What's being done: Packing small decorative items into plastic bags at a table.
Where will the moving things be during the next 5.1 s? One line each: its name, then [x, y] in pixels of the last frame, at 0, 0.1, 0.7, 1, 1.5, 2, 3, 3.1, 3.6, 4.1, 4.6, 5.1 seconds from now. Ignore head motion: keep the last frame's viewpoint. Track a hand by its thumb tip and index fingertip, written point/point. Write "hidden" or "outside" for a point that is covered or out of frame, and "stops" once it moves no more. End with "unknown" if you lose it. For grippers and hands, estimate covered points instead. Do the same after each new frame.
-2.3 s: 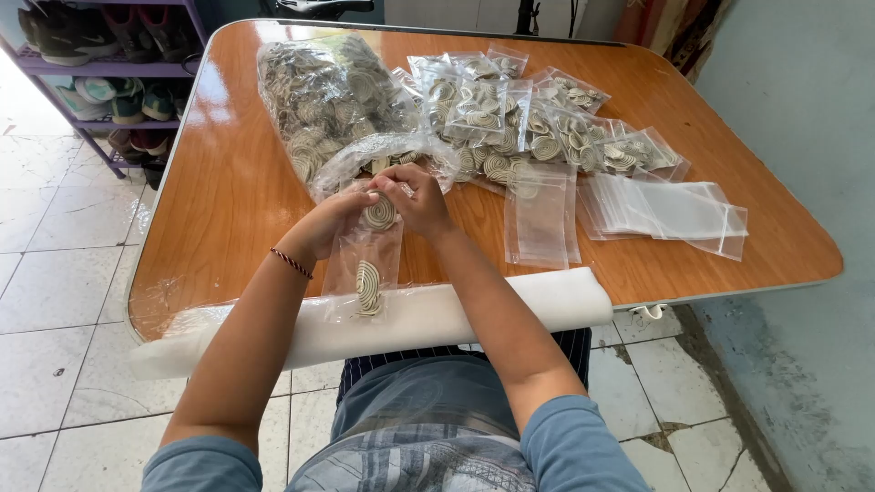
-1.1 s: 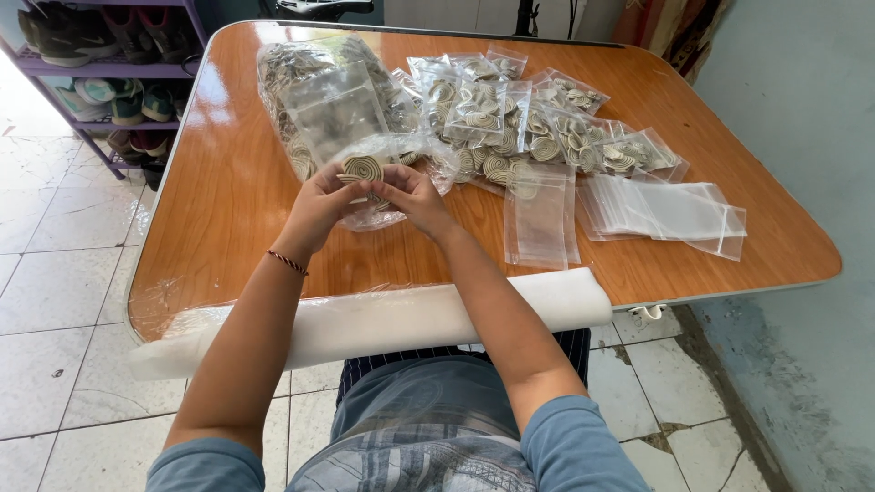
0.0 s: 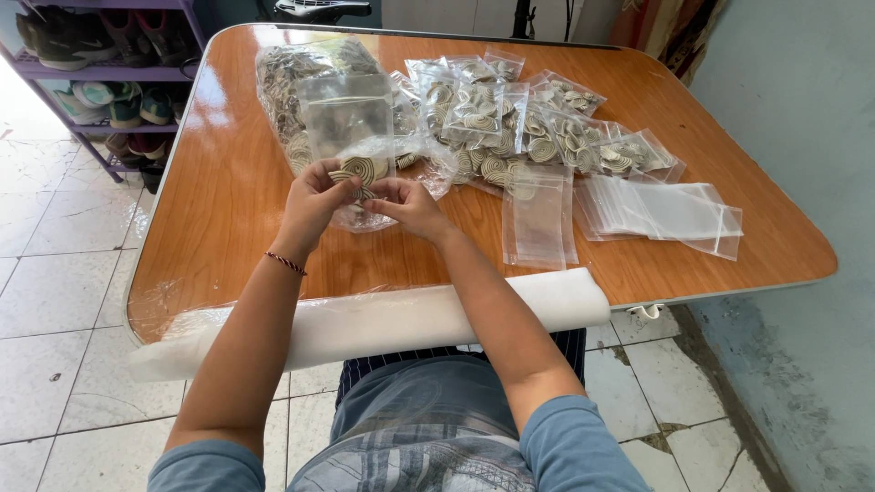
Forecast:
left hand: [362, 182]/[351, 167] [364, 182]/[352, 167] [373, 193]/[356, 165] [378, 193]/[358, 165] [372, 191]/[355, 167] [368, 192]/[356, 172] [379, 189]/[368, 178] [373, 187]/[363, 178] [369, 193]/[361, 184] [359, 183]/[350, 175] stops
right hand: [368, 206]/[365, 188] [369, 206]/[365, 188] [364, 207]/[367, 196] [363, 208]/[367, 201] [358, 202]/[360, 194] [366, 198]/[369, 190] [375, 184]/[371, 187] [377, 185]/[374, 187] [375, 190]/[374, 190] [389, 180]/[374, 189] [377, 195]/[375, 194] [357, 216]/[357, 202]

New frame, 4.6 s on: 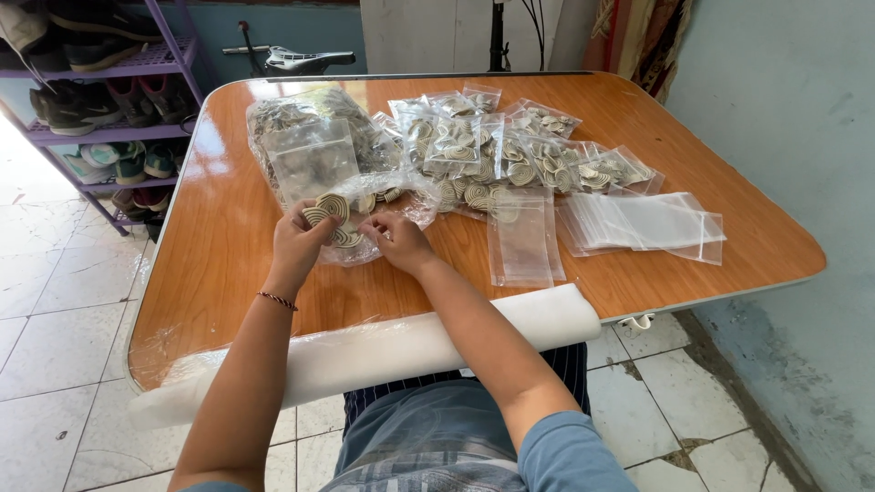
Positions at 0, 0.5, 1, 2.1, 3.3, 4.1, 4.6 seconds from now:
small clear zip bag with spiral pieces: [320, 189] [320, 186] [324, 189] [334, 194] [346, 239] stops
left hand: [341, 220]/[333, 210] [342, 219]/[333, 208] [346, 218]/[334, 207] [346, 225]/[336, 210] [322, 262]/[313, 254] [327, 263]/[308, 258] [328, 263]/[314, 254]
right hand: [363, 228]/[361, 227] [347, 250]/[347, 236] [349, 256]/[347, 236] [378, 213]/[378, 202] [390, 196]/[393, 188] [401, 196]/[390, 197] [401, 200]/[392, 204]

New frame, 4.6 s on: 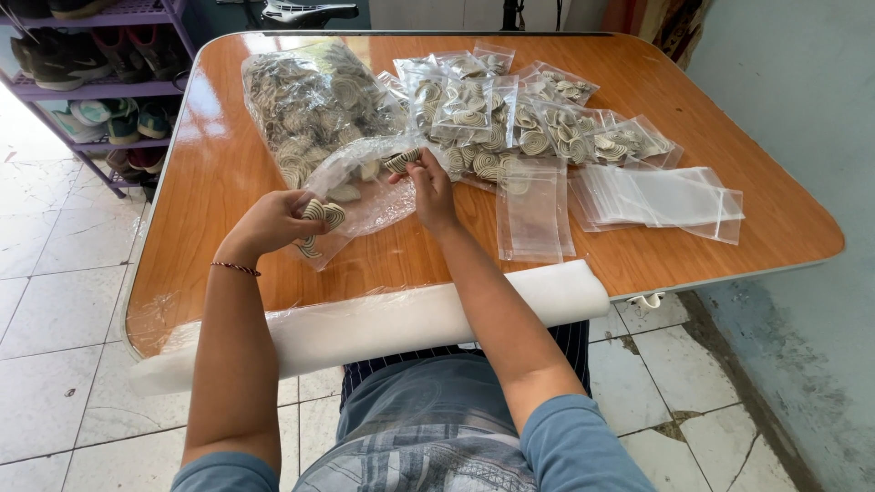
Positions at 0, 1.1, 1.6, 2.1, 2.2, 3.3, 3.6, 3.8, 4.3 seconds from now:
striped spiral piece: [401, 161] [401, 164] [395, 169] [387, 177] stops
left hand: [333, 232]/[318, 222] [334, 234]/[319, 226] [337, 232]/[319, 226] [334, 231]/[319, 223] [338, 233]/[324, 224] [347, 227]/[339, 216] [345, 226]/[340, 209] [344, 223]/[340, 205] [345, 222]/[342, 201]
right hand: [410, 167]/[400, 171] [410, 169]/[404, 178] [402, 163]/[393, 169] [395, 165]/[392, 161] [396, 162]/[388, 162] [388, 171]/[389, 166] stops

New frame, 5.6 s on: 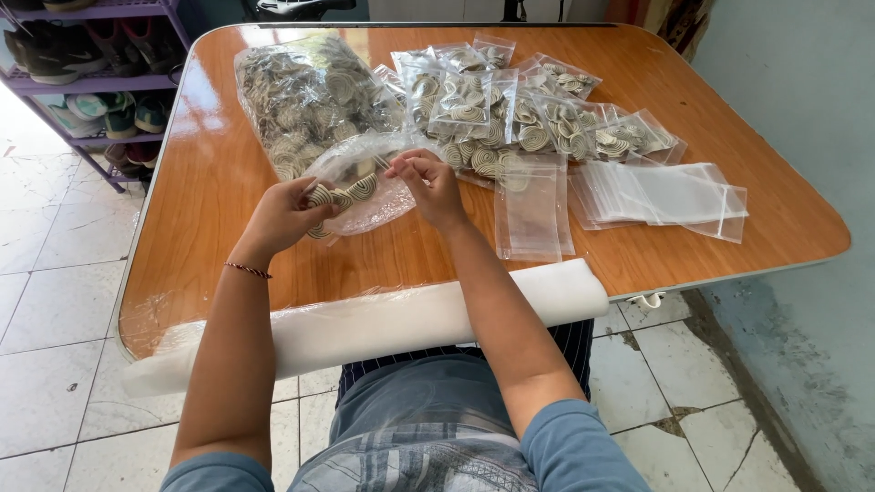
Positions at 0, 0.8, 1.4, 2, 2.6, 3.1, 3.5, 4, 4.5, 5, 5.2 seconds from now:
small clear zip bag with spiral pieces: [353, 191] [350, 200] [353, 220] [352, 227] [353, 226] [353, 224] [357, 217] [359, 212] [356, 211] [357, 212] [356, 200]
striped spiral piece: [361, 189] [356, 200] [362, 214] [361, 221] [357, 229] [354, 227] [363, 221] [366, 219] [362, 217] [360, 220] [363, 209]
left hand: [337, 217]/[334, 199] [330, 215]/[329, 196] [332, 232]/[333, 217] [339, 236]/[337, 227] [339, 234]/[337, 225] [337, 232]/[336, 219] [341, 228]/[335, 219] [348, 223]/[339, 214] [344, 222]/[339, 208] [346, 222]/[341, 208] [349, 216]/[346, 199]
right hand: [396, 161]/[389, 176] [396, 170]/[371, 192] [388, 209]/[376, 206] [374, 219]/[370, 213] [376, 222]/[371, 208] [396, 187]/[357, 211] [373, 210]/[367, 210] [375, 209]/[376, 209] [374, 210]/[373, 207] [373, 214]/[368, 207] [374, 200]/[371, 184]

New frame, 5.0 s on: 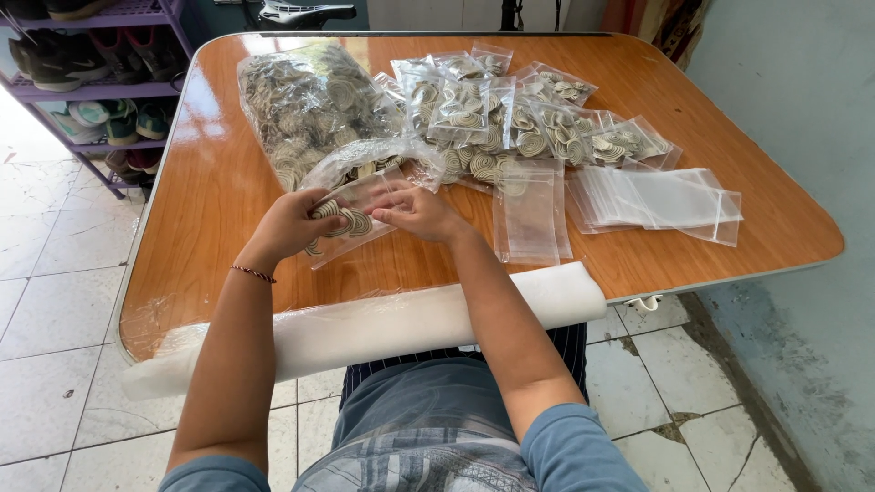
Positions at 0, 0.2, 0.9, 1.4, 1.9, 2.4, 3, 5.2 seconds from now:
small clear zip bag with spiral pieces: [355, 216] [354, 205] [325, 157] [343, 172] [349, 176] [361, 185] [359, 187] [378, 189]
striped spiral piece: [358, 224] [361, 213] [333, 159] [349, 177] [350, 178] [362, 186] [362, 190] hidden
left hand: [344, 226]/[340, 213] [348, 221]/[345, 203] [336, 175]/[329, 164] [359, 197]/[349, 188] [327, 181]/[334, 171] [342, 182]/[344, 181] [343, 182]/[340, 186] unknown
right hand: [372, 218]/[366, 211] [372, 204]/[369, 189] [363, 195]/[364, 177] [363, 197]/[362, 194] [371, 187]/[371, 182] [383, 181]/[383, 181] [379, 182]/[380, 174] [395, 170]/[392, 170]

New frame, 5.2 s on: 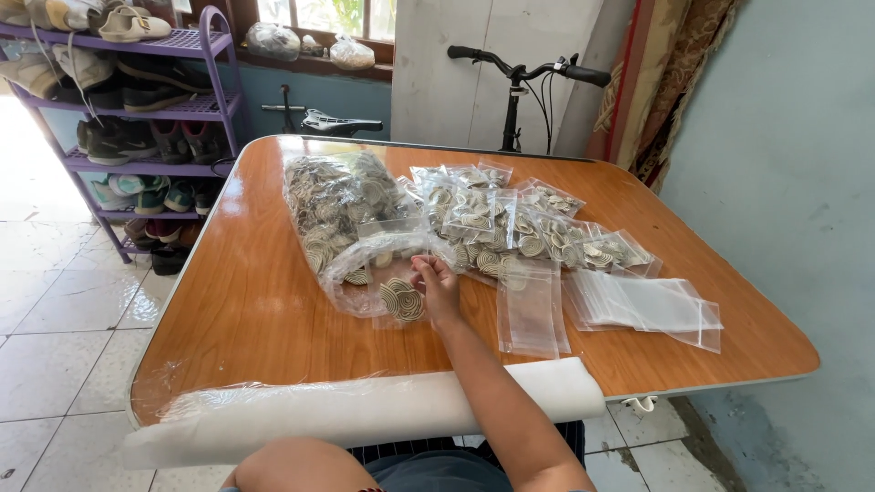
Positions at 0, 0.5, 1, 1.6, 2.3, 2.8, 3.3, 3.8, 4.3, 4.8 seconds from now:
small clear zip bag with spiral pieces: [401, 276] [398, 278] [397, 280] [404, 274] [383, 266] [380, 273] [370, 284] [350, 254] [349, 251] [329, 261]
right hand: [417, 261]/[415, 261] [417, 262]/[414, 260] [419, 265]/[416, 265] [431, 258]/[421, 259] [382, 288]/[386, 269] [398, 276]/[388, 274] [386, 280]/[383, 278] [386, 293]/[390, 269] [380, 301]/[361, 289] [372, 302]/[366, 292]

